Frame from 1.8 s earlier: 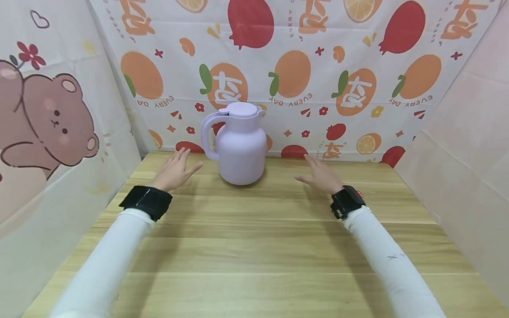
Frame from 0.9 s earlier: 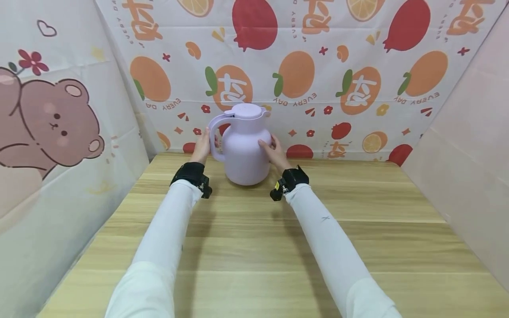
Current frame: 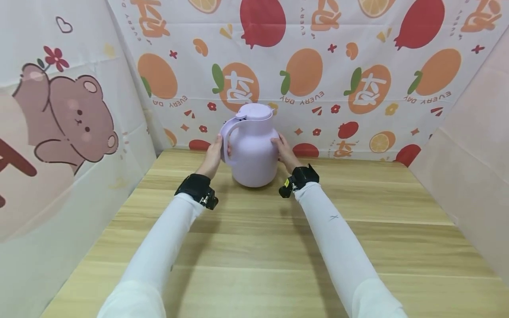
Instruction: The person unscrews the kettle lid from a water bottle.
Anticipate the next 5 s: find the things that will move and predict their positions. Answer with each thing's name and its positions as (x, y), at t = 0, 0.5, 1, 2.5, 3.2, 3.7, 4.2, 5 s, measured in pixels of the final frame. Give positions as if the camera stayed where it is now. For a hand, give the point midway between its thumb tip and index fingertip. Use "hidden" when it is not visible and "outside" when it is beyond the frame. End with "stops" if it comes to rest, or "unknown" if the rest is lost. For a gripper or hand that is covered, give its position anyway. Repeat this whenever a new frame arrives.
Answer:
lavender kettle: (254, 153) (257, 154) (262, 159) (270, 168) (278, 174) (282, 178) (286, 183) (289, 188)
lavender and white kettle lid: (255, 111) (258, 112) (263, 117) (273, 126) (282, 131) (287, 136) (292, 140) (296, 145)
left hand: (211, 140) (218, 145) (227, 155) (248, 169) (262, 178) (272, 186) (277, 192) (282, 201)
right hand: (261, 133) (264, 133) (268, 135) (278, 142) (285, 148) (289, 151) (293, 154) (296, 162)

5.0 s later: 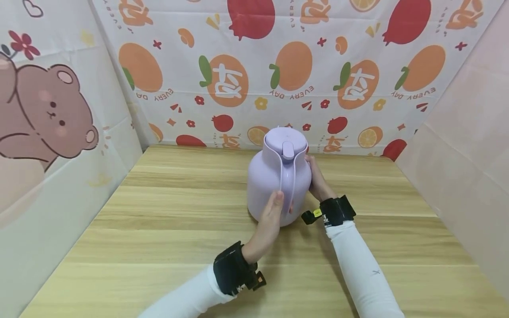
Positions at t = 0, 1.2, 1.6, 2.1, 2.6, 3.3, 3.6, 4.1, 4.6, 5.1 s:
lavender kettle: (279, 185) (287, 198) stops
lavender and white kettle lid: (285, 140) (292, 153) (293, 153) (291, 154) (293, 155) stops
left hand: (272, 198) (281, 217) (282, 218) (283, 220) (277, 216) (295, 163) (300, 164) stops
right hand: (286, 157) (293, 168) (293, 168) (293, 170) (300, 163) (275, 216) (267, 223) (274, 224) stops

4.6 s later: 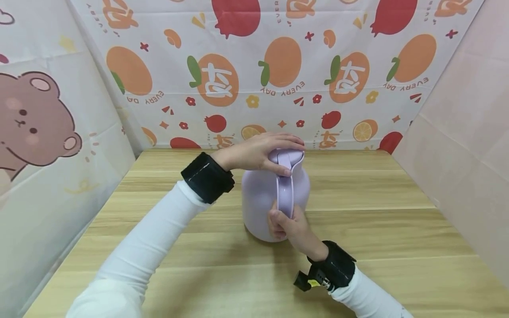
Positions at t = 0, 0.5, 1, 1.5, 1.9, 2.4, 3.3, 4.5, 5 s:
left hand: (285, 161) (286, 160) (291, 156) (288, 153) (277, 158) (279, 155) (284, 155) (267, 158) (274, 158)

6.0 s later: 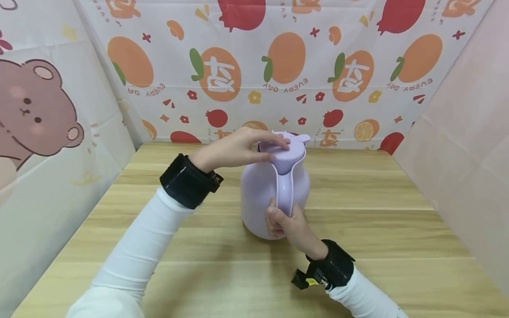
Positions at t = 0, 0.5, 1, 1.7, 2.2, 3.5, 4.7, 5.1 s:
left hand: (268, 155) (274, 155) (280, 155) (260, 149) (267, 153) (269, 152) (267, 148) (265, 150)

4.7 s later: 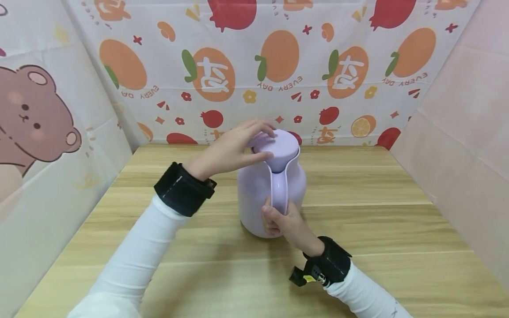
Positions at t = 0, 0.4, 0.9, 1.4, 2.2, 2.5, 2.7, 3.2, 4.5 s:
left hand: (260, 149) (258, 151) (266, 153) (244, 139) (257, 153) (262, 153) (267, 153) (268, 152) (270, 147)

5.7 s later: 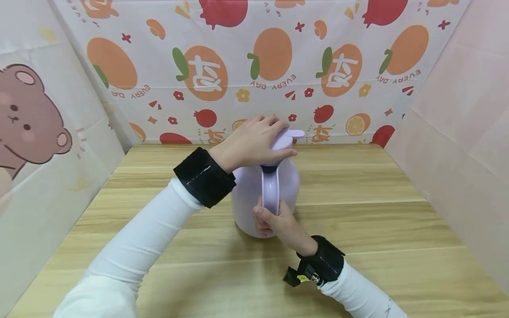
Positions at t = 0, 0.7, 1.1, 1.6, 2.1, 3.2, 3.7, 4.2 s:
lavender and white kettle lid: (270, 141) (253, 114) (223, 114) (199, 130) (194, 154) (182, 189) (182, 191) hidden
left hand: (278, 140) (243, 91) (201, 90) (171, 111) (166, 136) (158, 176) (157, 179) unknown

